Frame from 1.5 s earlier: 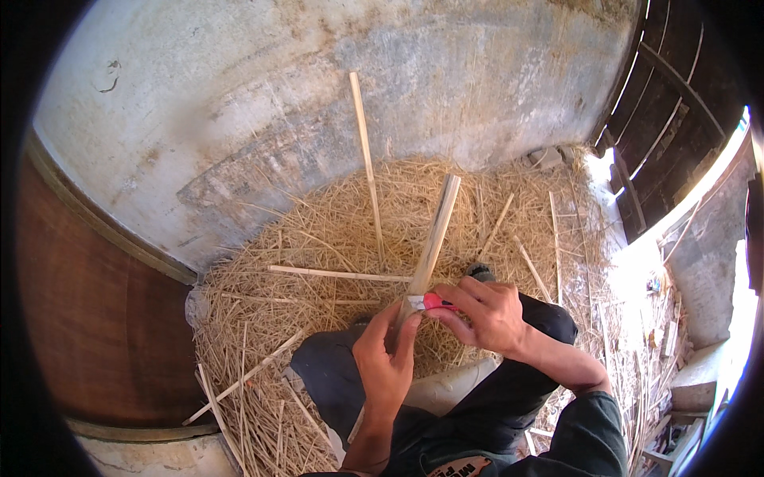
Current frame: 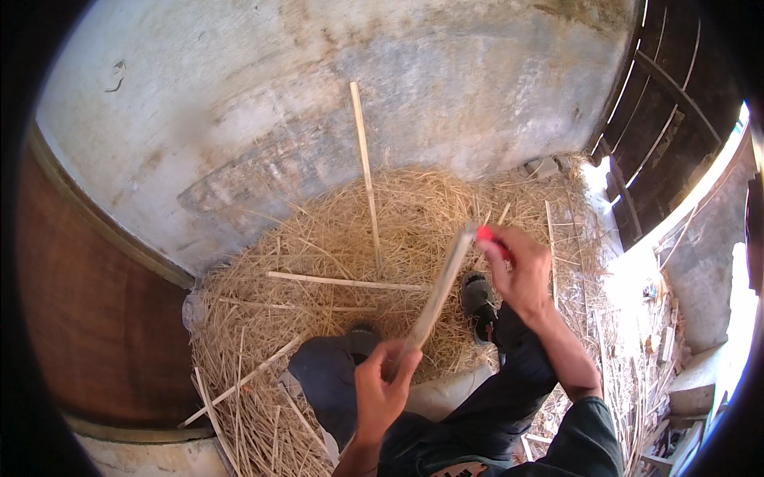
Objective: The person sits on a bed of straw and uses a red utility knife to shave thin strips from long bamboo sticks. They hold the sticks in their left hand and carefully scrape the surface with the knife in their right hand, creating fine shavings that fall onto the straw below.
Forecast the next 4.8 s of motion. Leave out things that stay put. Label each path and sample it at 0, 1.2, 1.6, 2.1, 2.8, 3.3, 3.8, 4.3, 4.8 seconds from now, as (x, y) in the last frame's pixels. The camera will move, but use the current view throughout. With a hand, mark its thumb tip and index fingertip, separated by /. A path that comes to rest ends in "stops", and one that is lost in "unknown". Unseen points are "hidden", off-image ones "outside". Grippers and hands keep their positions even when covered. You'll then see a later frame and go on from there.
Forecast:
long split bamboo stick: (420, 330) (430, 346) (413, 313) (412, 311) (359, 338) (425, 334) (436, 306) (384, 248) (340, 240)
red utility knife: (493, 241) (511, 218) (451, 301) (436, 309) (482, 247) (480, 231) (517, 204) (519, 212) (446, 284)
left hand: (416, 353)/(408, 347) (425, 364)/(419, 354) (400, 336)/(415, 332) (404, 331)/(407, 327) (363, 355)/(364, 350) (427, 358)/(429, 343) (392, 408)/(403, 391) (316, 362)/(317, 328) (372, 256)/(364, 241)
right hand: (483, 240)/(483, 227) (502, 218)/(503, 209) (437, 311)/(440, 295) (428, 319)/(431, 304) (463, 258)/(460, 239) (454, 223)/(442, 236) (501, 181)/(486, 191) (512, 180)/(500, 184) (423, 277)/(413, 272)

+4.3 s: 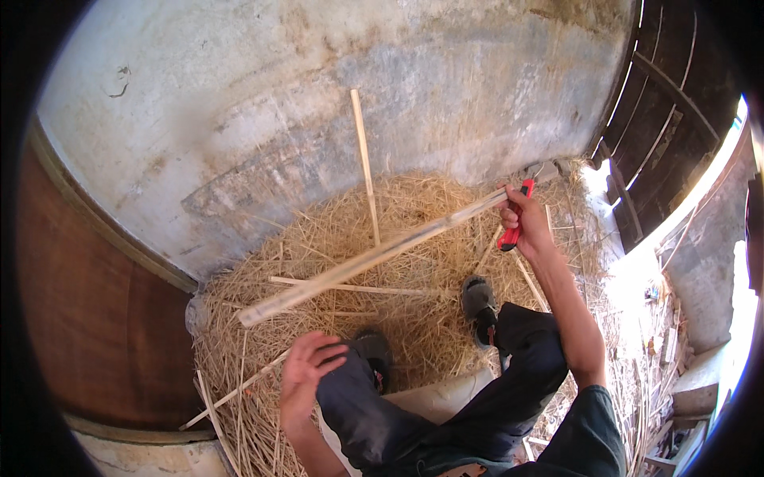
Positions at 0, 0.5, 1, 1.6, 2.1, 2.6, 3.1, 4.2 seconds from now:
long split bamboo stick: (384, 252) (341, 243) (376, 210) (446, 209) (449, 222) (419, 198) (453, 193) (447, 243)
red utility knife: (517, 215) (445, 286) (468, 253) (474, 246) (477, 252) (462, 271) (438, 311) (469, 248)
left hand: (316, 363)/(318, 330) (372, 259)/(365, 244) (378, 284)/(392, 274) (417, 313)/(435, 318) (419, 336)/(433, 354) (396, 321)/(421, 331) (414, 320)/(415, 330) (410, 341)/(406, 351)
right hand: (509, 184)/(498, 188) (422, 280)/(412, 275) (453, 234)/(435, 240) (439, 257)/(438, 249) (441, 265)/(438, 258) (450, 283)/(450, 269) (428, 324)/(430, 300) (454, 257)/(458, 243)

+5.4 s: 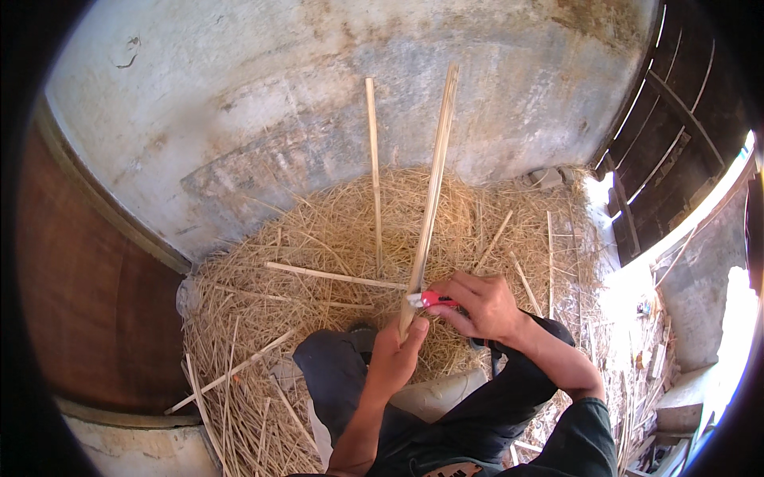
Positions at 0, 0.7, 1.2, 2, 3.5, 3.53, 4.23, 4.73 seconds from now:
long split bamboo stick: (430, 215) (438, 206) (465, 276) (469, 253) (453, 284) (452, 286) (449, 287) (440, 262)
red utility knife: (439, 301) (435, 302) (527, 197) (506, 231) (529, 189) (531, 188) (511, 219) (475, 264)
left hand: (420, 317)/(421, 333) (417, 309)/(412, 318) (418, 361)/(416, 374) (421, 343)/(430, 354) (413, 364)/(402, 373) (411, 367)/(400, 376) (420, 341)/(407, 335) (415, 320)/(418, 326)
right hand: (434, 308)/(433, 291) (433, 307)/(431, 293) (519, 196)/(522, 191) (483, 219)/(478, 228) (517, 186)/(520, 185) (520, 184)/(520, 184) (495, 207)/(484, 212) (465, 267)/(466, 250)

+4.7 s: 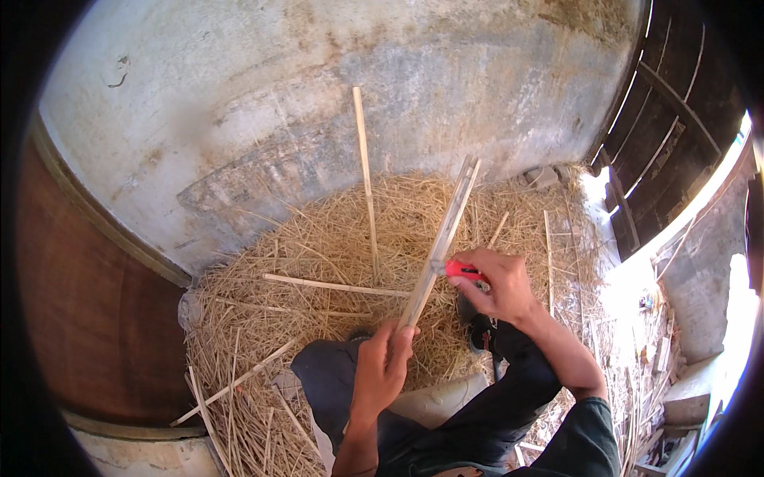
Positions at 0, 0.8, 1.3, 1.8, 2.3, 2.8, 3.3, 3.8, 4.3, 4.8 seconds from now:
long split bamboo stick: (431, 271) (403, 326) (415, 275) (419, 266) (427, 304) (414, 271) (423, 313) (416, 291) (441, 286) (429, 261)
red utility knife: (466, 272) (507, 218) (467, 250) (438, 296) (520, 197) (432, 298) (508, 202) (461, 241) (483, 243) (453, 287)
left hand: (407, 330)/(412, 335) (376, 384)/(382, 395) (397, 343)/(398, 358) (404, 332)/(402, 348) (398, 368)/(396, 384) (398, 337)/(396, 353) (394, 371)/(389, 390) (395, 334)/(398, 363) (419, 335)/(430, 352) (407, 327)/(408, 343)
right hand: (456, 275)/(456, 258) (496, 216)/(504, 212) (457, 258)/(455, 242) (430, 307)/(434, 288) (504, 199)/(505, 192) (425, 307)/(425, 291) (493, 206)/(497, 202) (458, 246)/(452, 246) (460, 236)/(449, 231) (444, 297)/(446, 276)

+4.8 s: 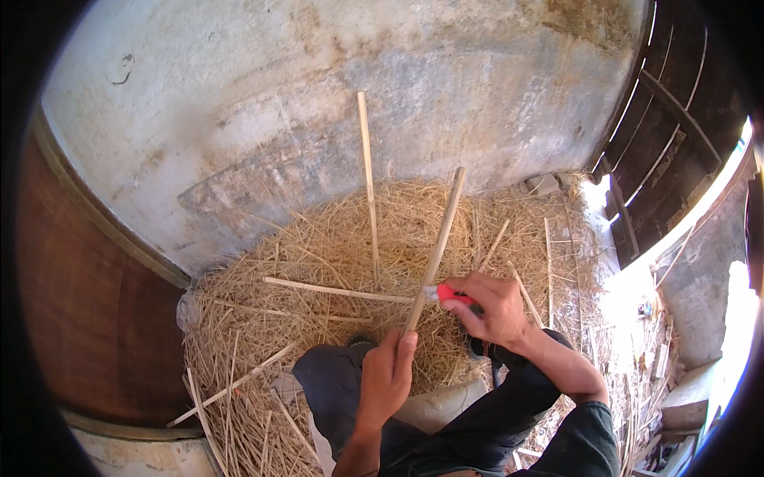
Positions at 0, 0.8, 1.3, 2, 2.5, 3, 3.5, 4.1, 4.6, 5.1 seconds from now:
long split bamboo stick: (431, 268) (432, 315) (414, 272) (425, 309) (422, 288) (424, 263) (426, 274) (424, 291) (429, 266) (433, 317)
red utility knife: (455, 295) (517, 207) (436, 304) (495, 232) (454, 282) (439, 300) (448, 293) (458, 284) (439, 306) (499, 223)
left hand: (409, 334)/(409, 349) (407, 373)/(403, 383) (404, 337)/(400, 345) (410, 369)/(402, 376) (407, 339)/(412, 335) (406, 330)/(405, 317) (406, 345)/(403, 331) (399, 354)/(403, 339) (405, 338)/(406, 324) (399, 376)/(400, 363)
right hand: (445, 304)/(448, 284) (505, 203)/(507, 200) (428, 315)/(428, 296) (484, 231)/(489, 224) (444, 289)/(444, 273) (428, 311)/(432, 294) (439, 295)/(443, 280) (449, 289)/(451, 273) (430, 316)/(433, 298) (483, 231)/(486, 224)

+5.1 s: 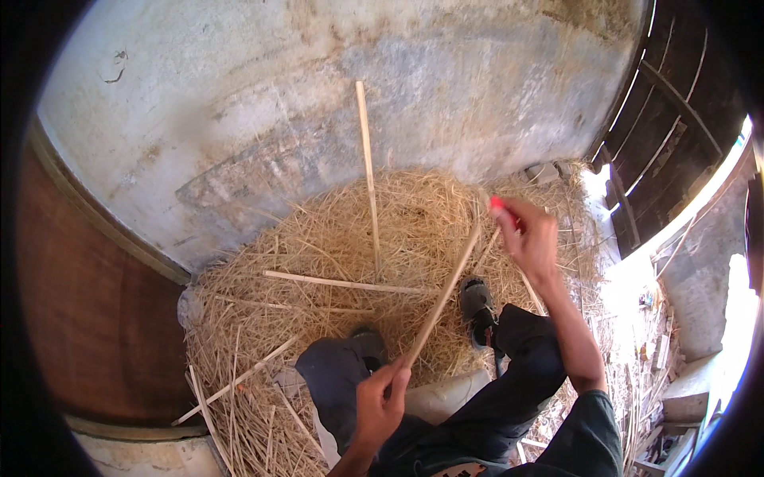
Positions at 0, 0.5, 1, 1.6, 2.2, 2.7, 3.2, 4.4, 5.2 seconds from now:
long split bamboo stick: (438, 308) (398, 293) (423, 262) (427, 255) (414, 312) (440, 305) (440, 301) (421, 300) (389, 318)
red utility knife: (504, 211) (480, 238) (442, 301) (435, 309) (502, 214) (502, 240) (503, 244) (469, 259) (477, 242)
left hand: (405, 368)/(405, 355) (377, 346)/(401, 345) (398, 335)/(419, 328) (403, 335)/(414, 333) (391, 369)/(413, 375) (408, 357)/(424, 375) (421, 341)/(430, 351) (408, 337)/(413, 350) (376, 358)/(385, 374)
right hand: (488, 219)/(490, 212) (476, 248)/(478, 237) (436, 310)/(439, 290) (430, 318)/(430, 299) (493, 212)/(495, 207) (479, 228)/(476, 244) (480, 232)/(473, 244) (453, 271)/(457, 255) (468, 245)/(473, 235)

